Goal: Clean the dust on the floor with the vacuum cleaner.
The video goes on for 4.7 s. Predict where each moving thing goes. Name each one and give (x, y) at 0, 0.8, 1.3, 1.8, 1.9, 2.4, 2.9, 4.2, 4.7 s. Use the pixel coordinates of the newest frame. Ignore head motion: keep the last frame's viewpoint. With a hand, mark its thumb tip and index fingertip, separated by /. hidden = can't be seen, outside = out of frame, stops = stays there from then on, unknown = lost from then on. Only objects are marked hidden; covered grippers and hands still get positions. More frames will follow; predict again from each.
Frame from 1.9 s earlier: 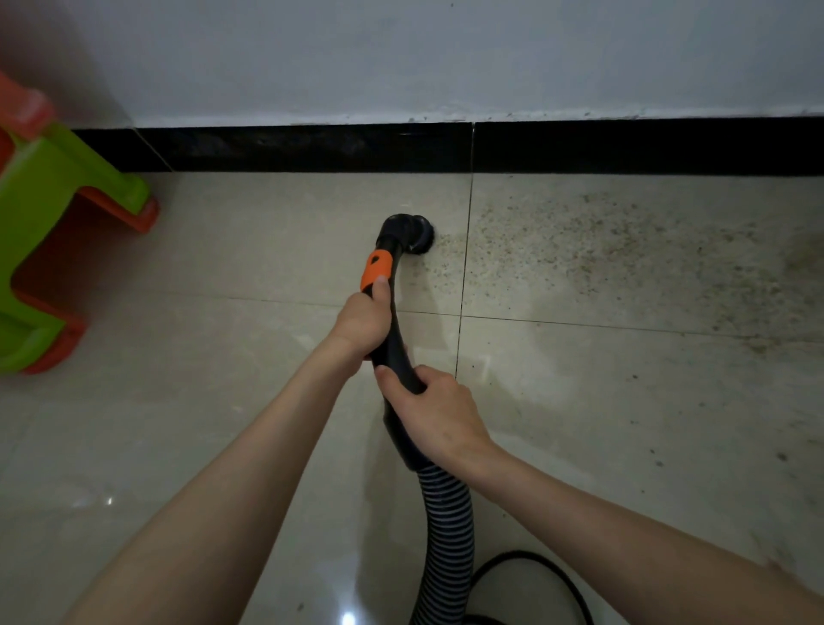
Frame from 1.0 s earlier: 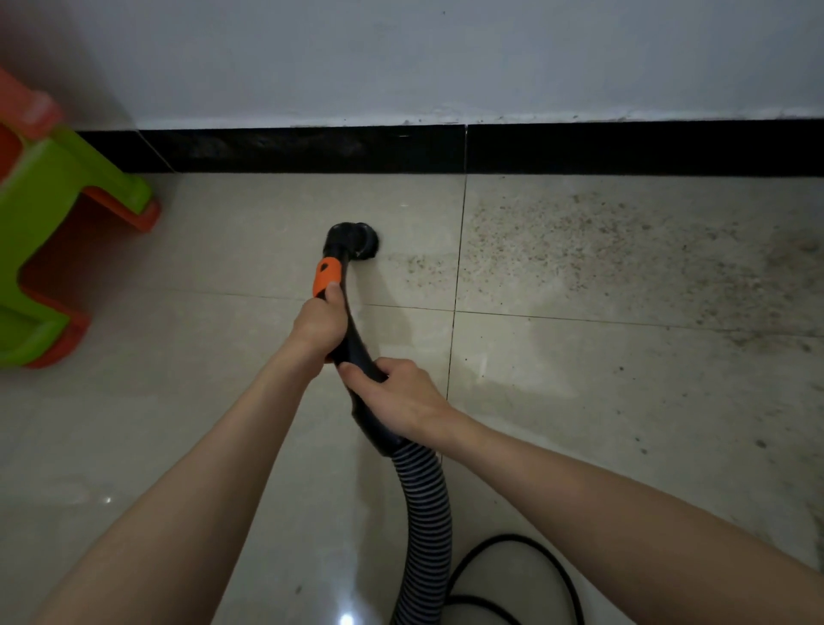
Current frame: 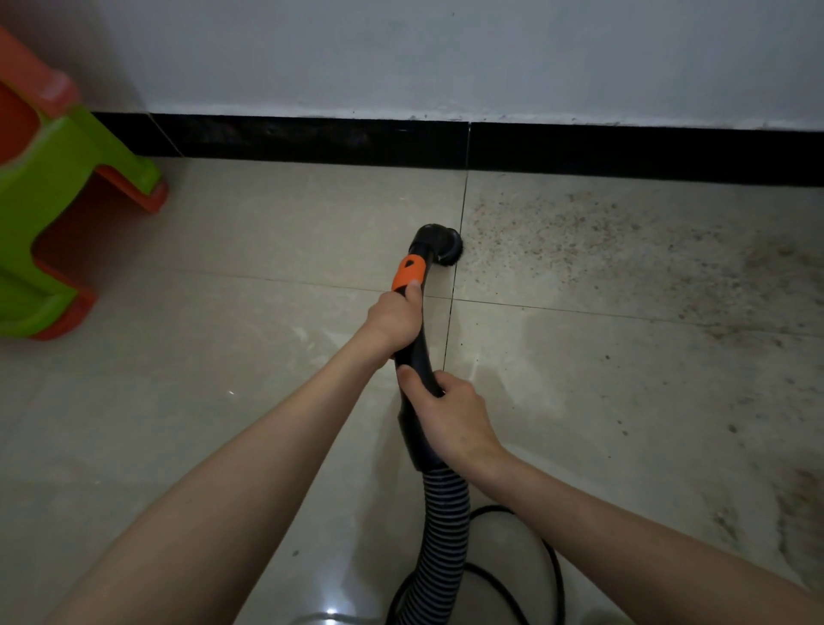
black and orange vacuum wand with brush nozzle and ribbed hose: (413, 354) (379, 383) (417, 390) (383, 460) (374, 479) (381, 572) (421, 549) (427, 364) (435, 314)
left hand: (415, 280)/(409, 316) (368, 307)/(370, 343) (416, 313)/(417, 352) (413, 354)/(399, 381) (407, 370)/(389, 390) (433, 468)/(398, 476) (485, 460)/(447, 456) (458, 328)/(440, 332) (447, 243)/(443, 266)
right hand: (402, 362)/(411, 399) (367, 396)/(385, 433) (406, 408)/(418, 447) (411, 474)/(412, 511) (445, 404)/(439, 438) (421, 420)/(413, 440) (480, 410)/(466, 418) (473, 275)/(458, 285) (427, 341)/(412, 354)

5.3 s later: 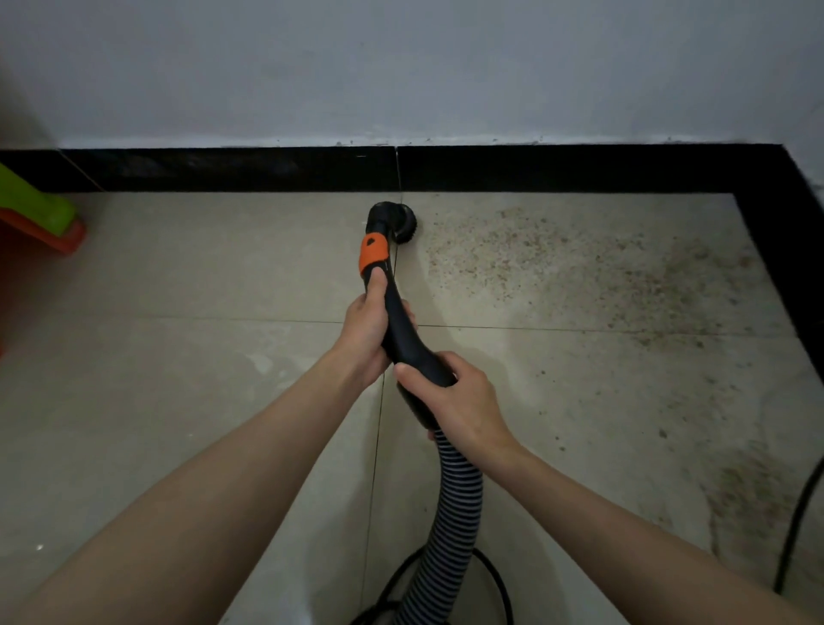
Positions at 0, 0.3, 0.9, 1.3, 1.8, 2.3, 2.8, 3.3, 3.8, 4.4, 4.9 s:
black and orange vacuum wand with brush nozzle and ribbed hose: (400, 335) (419, 325) (437, 324) (479, 335) (438, 331) (431, 244) (442, 322) (447, 292) (489, 305) (554, 305) (576, 302)
left hand: (383, 269)/(403, 295) (400, 262)/(418, 288) (422, 257)/(424, 284) (456, 250)/(453, 275) (417, 251)/(424, 284) (403, 135)/(408, 180) (419, 256)/(434, 281) (420, 227)/(428, 255) (462, 234)/(461, 260) (551, 231)/(536, 257) (586, 231)/(565, 256)
right hand: (393, 364)/(409, 368) (423, 347)/(431, 353) (437, 350)/(449, 360) (480, 372)/(493, 378) (451, 358)/(448, 389) (436, 292)/(473, 283) (452, 368)/(469, 352) (457, 310)/(471, 328) (500, 324)/(508, 335) (564, 327)/(566, 341) (581, 325)/(579, 341)

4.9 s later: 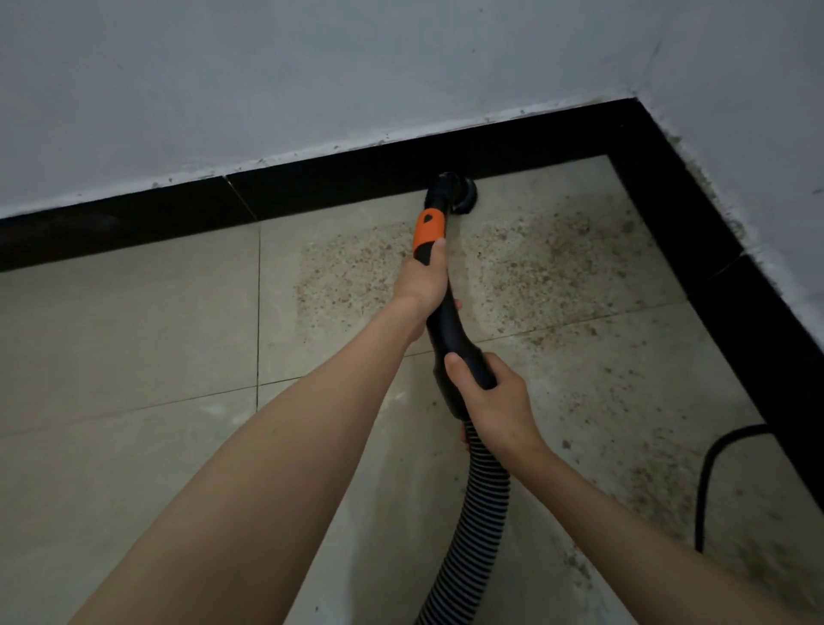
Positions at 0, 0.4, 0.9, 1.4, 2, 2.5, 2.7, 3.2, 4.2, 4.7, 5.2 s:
black and orange vacuum wand with brush nozzle and ribbed hose: (444, 322) (344, 342) (278, 385) (316, 376) (408, 362) (466, 354) (474, 351) (411, 342) (300, 416) (338, 416) (376, 411)
left hand: (440, 239)/(434, 266) (316, 268)/(329, 296) (246, 311)/(263, 333) (288, 293)/(295, 317) (392, 274)/(388, 299) (464, 262)/(448, 285) (474, 260)/(459, 286) (397, 256)/(394, 282) (265, 329)/(281, 354) (310, 323)/(321, 349) (360, 314)/(364, 343)
right hand: (447, 353)/(450, 370) (350, 378)/(370, 389) (277, 431)/(308, 434) (311, 416)/(335, 429) (411, 397)/(419, 419) (469, 385)/(472, 405) (476, 383)/(481, 401) (411, 374)/(422, 391) (299, 462)/(332, 468) (336, 470)/(360, 470) (376, 465)/(394, 472)

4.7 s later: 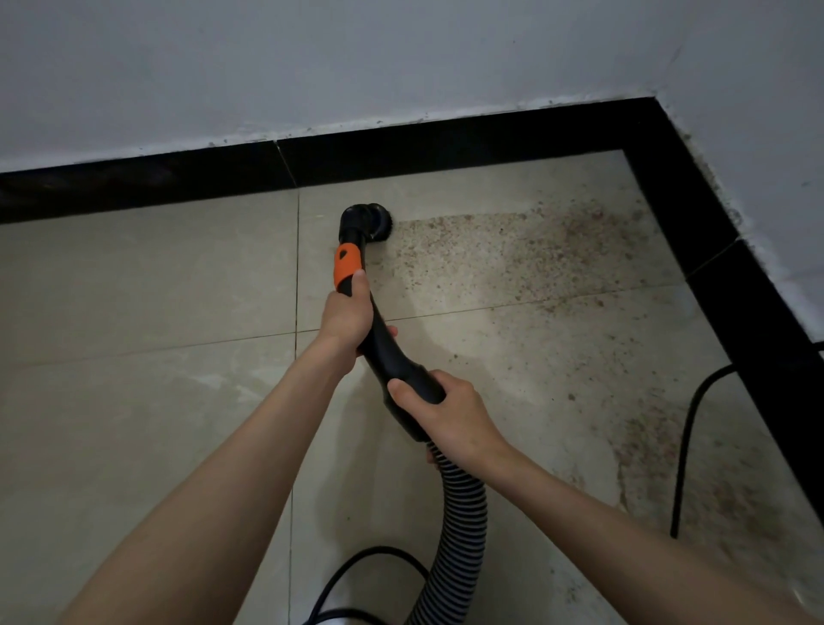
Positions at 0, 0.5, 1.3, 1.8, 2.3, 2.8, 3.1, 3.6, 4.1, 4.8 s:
black and orange vacuum wand with brush nozzle and ribbed hose: (381, 350) (415, 348) (485, 338) (500, 335) (364, 325) (320, 374) (329, 381) (355, 381) (394, 382) (470, 375)
left hand: (359, 271)/(362, 298) (403, 266)/(401, 295) (482, 254)/(469, 281) (505, 253)/(487, 279) (341, 254)/(339, 277) (291, 297)/(296, 322) (300, 303)/(306, 328) (331, 300)/(334, 326) (378, 295)/(379, 322) (465, 286)/(456, 314)
right hand: (389, 383)/(400, 395) (421, 382)/(429, 398) (490, 367)/(493, 387) (502, 363)/(507, 379) (371, 351)/(387, 366) (321, 406)/(345, 421) (333, 415)/(357, 435) (360, 419)/(378, 438) (400, 418)/(411, 436) (473, 413)/(482, 436)

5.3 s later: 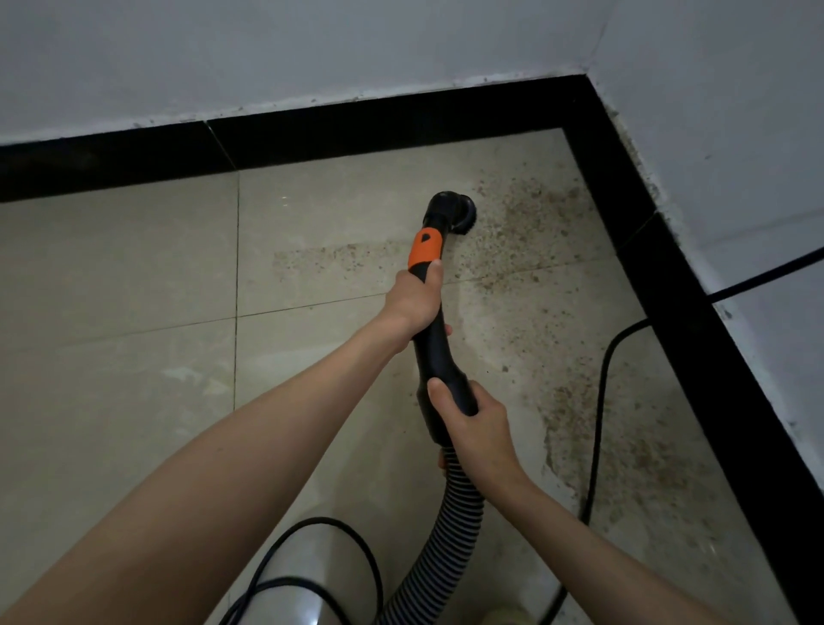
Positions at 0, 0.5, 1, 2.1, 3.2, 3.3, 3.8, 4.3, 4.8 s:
black and orange vacuum wand with brush nozzle and ribbed hose: (431, 345) (347, 328) (250, 393) (305, 401) (425, 378) (427, 378) (352, 367) (218, 418) (237, 435)
left hand: (437, 261)/(425, 287) (338, 246)/(339, 276) (222, 309)/(236, 337) (289, 319)/(301, 345) (427, 297)/(424, 322) (430, 296)/(427, 324) (348, 269)/(358, 309) (190, 329)/(223, 357) (201, 354)/(231, 382)
right hand: (428, 379)/(432, 399) (344, 359)/(358, 375) (248, 432)/(273, 442) (296, 426)/(317, 460) (417, 396)/(424, 434) (420, 395)/(427, 432) (352, 397)/(370, 428) (205, 444)/(237, 462) (219, 460)/(250, 482)

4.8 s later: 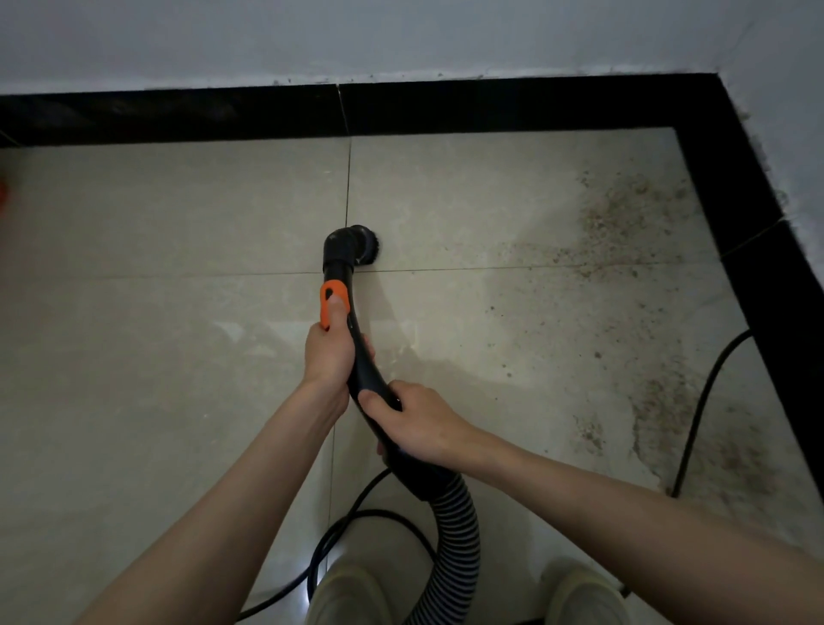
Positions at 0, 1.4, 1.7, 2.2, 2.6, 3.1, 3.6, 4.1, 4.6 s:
black and orange vacuum wand with brush nozzle and ribbed hose: (364, 371) (408, 387) (428, 377) (458, 372) (462, 346) (502, 361) (521, 348) (560, 361) (574, 328)
left hand: (337, 295)/(359, 325) (386, 305)/(401, 336) (414, 292)/(425, 331) (455, 288)/(461, 328) (464, 263)/(468, 304) (512, 281)/(507, 319) (536, 271)/(530, 310) (586, 284)/(559, 318) (598, 255)/(571, 290)
right hand: (355, 389)/(374, 414) (401, 404)/(415, 438) (417, 385)/(423, 423) (447, 380)/(453, 423) (450, 346)/(457, 389) (490, 368)/(487, 406) (512, 353)/(504, 389) (551, 369)/(543, 407) (567, 331)/(561, 367)

